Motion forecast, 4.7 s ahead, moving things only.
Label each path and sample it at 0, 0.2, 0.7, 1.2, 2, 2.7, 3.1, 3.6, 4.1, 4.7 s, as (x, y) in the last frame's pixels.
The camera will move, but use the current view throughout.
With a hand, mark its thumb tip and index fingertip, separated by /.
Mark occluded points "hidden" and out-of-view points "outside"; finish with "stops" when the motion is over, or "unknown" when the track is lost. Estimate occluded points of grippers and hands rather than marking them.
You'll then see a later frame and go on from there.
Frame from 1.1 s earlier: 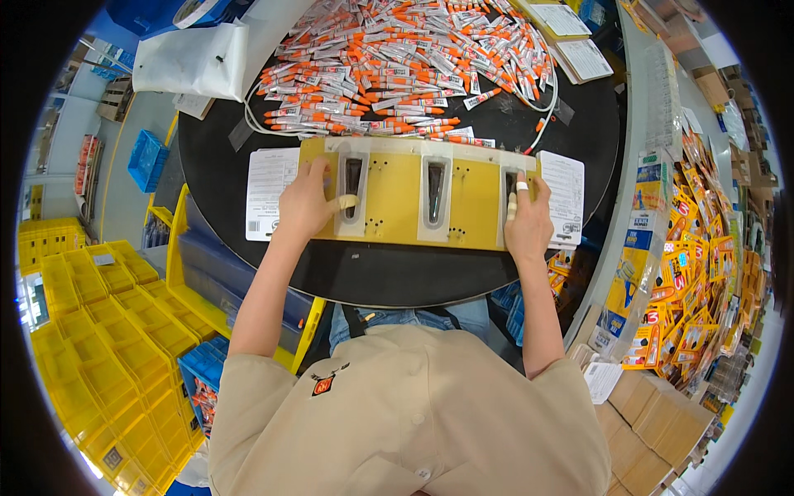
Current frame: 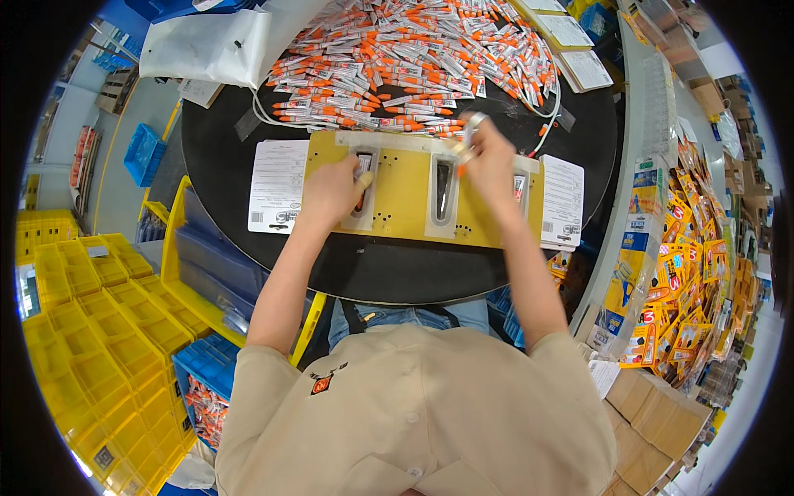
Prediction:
round black turntable: (402, 114) (402, 114) (402, 114) (402, 114) (402, 114) (407, 106) (409, 98) (415, 103) (408, 109) (408, 109)
pile of orange-capped glue tubes: (403, 60) (403, 60) (403, 60) (403, 60) (403, 60) (403, 60) (418, 57) (414, 61) (422, 55) (424, 69)
orange-capped glue tube: (466, 146) (443, 189) (443, 189) (443, 189) hidden hidden hidden hidden hidden hidden
white printed backing card: (278, 186) (278, 186) (272, 186) (343, 191) (333, 190) (333, 190) (333, 190) hidden hidden hidden
white printed backing card: hidden hidden hidden (269, 187) (417, 204) (290, 174) hidden hidden hidden hidden
white printed backing card: (562, 201) (562, 201) (560, 202) (565, 201) (491, 211) (336, 213) (224, 127) hidden hidden hidden
sealed glue blister pack: hidden hidden hidden hidden hidden (584, 36) (584, 36) (584, 36) (502, 206) hidden
sealed glue blister pack: hidden hidden hidden hidden hidden (353, 221) (353, 221) (353, 221) (353, 221) (340, 237)
left hand: (367, 177)/(354, 172) (312, 149)/(288, 139) (251, 171)/(238, 163) (334, 178)/(324, 140) (413, 213)/(416, 159) (411, 188)/(412, 157) (397, 114)/(385, 94) (443, 18)/(422, 10) (462, 93)/(459, 69) (429, 159)/(424, 115)
right hand: (448, 147)/(464, 127) (445, 174)/(470, 149) (555, 199)/(581, 180) (578, 196)/(591, 190) (503, 219)/(511, 192) (518, 263)/(507, 267) (581, 213)/(590, 218) (516, 278)/(515, 283) (490, 267)/(505, 235) (362, 240)/(345, 222)

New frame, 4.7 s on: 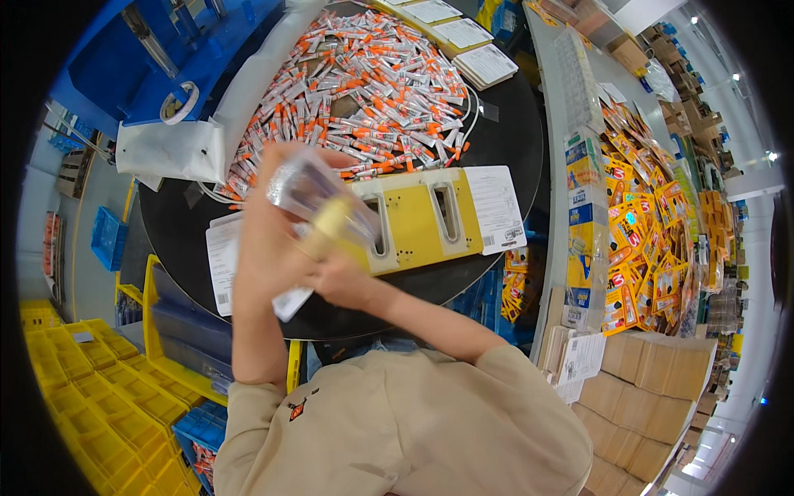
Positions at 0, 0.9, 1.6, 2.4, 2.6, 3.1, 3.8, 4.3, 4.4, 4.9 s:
round black turntable: (345, 143) (345, 143) (345, 143) (345, 143) (345, 143) (345, 143) (345, 143) (336, 158) (335, 155) (333, 139)
orange-capped glue tube: hidden (450, 124) (446, 213) (446, 213) (446, 213) (446, 213) hidden hidden hidden hidden
orange-capped glue tube: hidden hidden (408, 138) (377, 223) (377, 223) (377, 223) hidden hidden hidden hidden
orange-capped glue tube: hidden hidden hidden hidden (304, 163) (307, 238) hidden hidden hidden hidden
white printed backing card: (226, 263) (226, 263) (226, 263) (226, 263) (226, 263) (237, 266) (358, 242) (358, 242) (355, 243) (216, 232)
white printed backing card: (496, 208) (496, 208) (496, 208) (496, 208) (498, 207) (506, 200) (440, 226) (430, 228) stops
clear plastic blister: (320, 198) (445, 213) (445, 213) (445, 213) (445, 213) (445, 213) hidden hidden hidden hidden
clear plastic blister: hidden (422, 206) (377, 225) (377, 225) (377, 225) (377, 225) hidden hidden hidden hidden
clear plastic blister: hidden hidden (348, 233) (302, 242) (302, 242) (302, 242) hidden hidden hidden hidden
left hand: (331, 198)/(320, 161) (440, 219)/(415, 205) (364, 228)/(347, 224) (295, 179)/(291, 173) (296, 175)/(290, 170) (258, 250)/(229, 242) (287, 263)/(266, 228) (325, 252)/(309, 212) (356, 255)/(346, 211) (282, 220)/(279, 191)
right hand: (311, 283)/(293, 269) (446, 132)/(444, 122) (401, 139)/(415, 124) (443, 188)/(445, 172) (506, 189)/(524, 176) (527, 193)/(534, 185) (451, 219)/(457, 191) (529, 169)/(539, 177) (534, 175)/(536, 188) (434, 305)/(425, 311)

